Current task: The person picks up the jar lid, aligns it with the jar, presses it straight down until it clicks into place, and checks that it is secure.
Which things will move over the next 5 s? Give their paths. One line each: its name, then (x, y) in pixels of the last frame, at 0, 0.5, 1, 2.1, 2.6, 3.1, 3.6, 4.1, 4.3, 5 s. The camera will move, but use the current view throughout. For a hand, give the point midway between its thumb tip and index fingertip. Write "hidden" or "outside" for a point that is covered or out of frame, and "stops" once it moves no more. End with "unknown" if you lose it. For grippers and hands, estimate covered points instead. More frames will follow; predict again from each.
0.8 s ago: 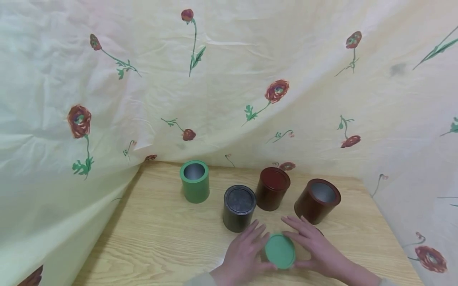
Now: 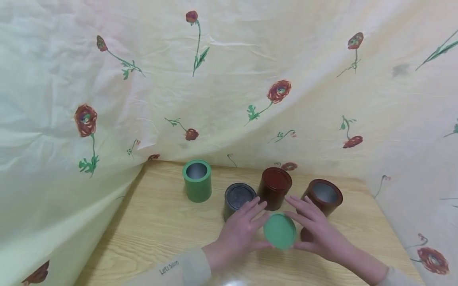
green jar lid: (280, 231) (269, 213) (251, 196) (211, 169) (202, 164) (198, 162) (196, 165) (196, 166) (196, 168) (196, 170)
left hand: (280, 230) (270, 213) (251, 197) (211, 171) (202, 165) (199, 164) (197, 166) (196, 168) stops
right hand: (295, 232) (285, 213) (267, 196) (226, 169) (216, 163) (212, 162) (210, 164) (209, 166) stops

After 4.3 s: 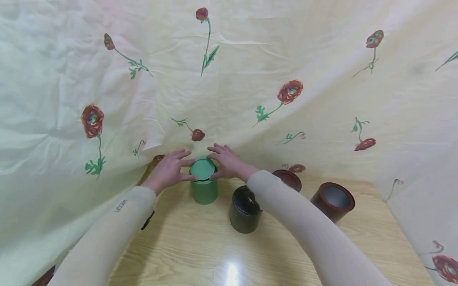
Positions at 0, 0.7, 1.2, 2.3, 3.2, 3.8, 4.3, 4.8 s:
left hand: (203, 170) (203, 173) (204, 174) (205, 174) (205, 174) (212, 165) (226, 161) (248, 162)
right hand: (216, 168) (215, 171) (215, 171) (214, 173) (214, 173) (228, 168) (246, 166) (268, 167)

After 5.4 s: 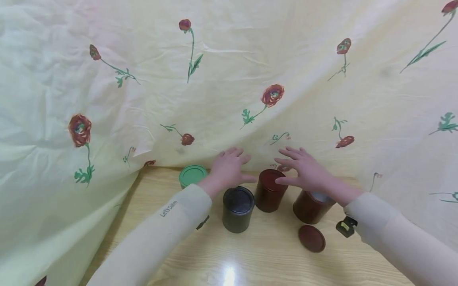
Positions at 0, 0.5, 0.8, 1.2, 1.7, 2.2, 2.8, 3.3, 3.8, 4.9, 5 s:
dark red jar lid: (312, 238) (312, 238) (312, 238) (312, 238) (312, 238) (312, 238) (312, 238) (312, 238) (312, 238) (302, 238) (302, 238)
left hand: (261, 168) (280, 176) (289, 184) (298, 194) (310, 210) (315, 227) (313, 234) (310, 236) (308, 240) (310, 243) (310, 244)
right hand: (283, 171) (300, 178) (307, 185) (316, 195) (334, 211) (341, 223) (335, 234) (329, 238) (328, 240) (321, 245) (321, 246)

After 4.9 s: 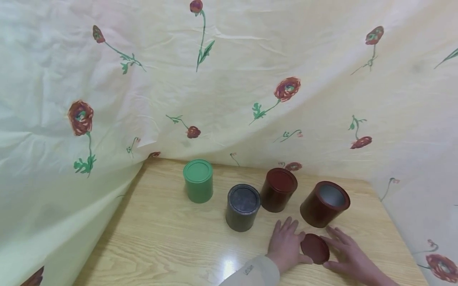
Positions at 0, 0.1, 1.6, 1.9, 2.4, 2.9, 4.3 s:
dark red jar lid: (315, 249) (315, 249) (336, 235) (338, 221) (336, 202) (334, 200) (334, 195)
left hand: (318, 248) (318, 249) (336, 232) (339, 218) (339, 203) (337, 198) unknown
right hand: (330, 251) (329, 252) (352, 239) (357, 225) (357, 208) (352, 204) (352, 198)

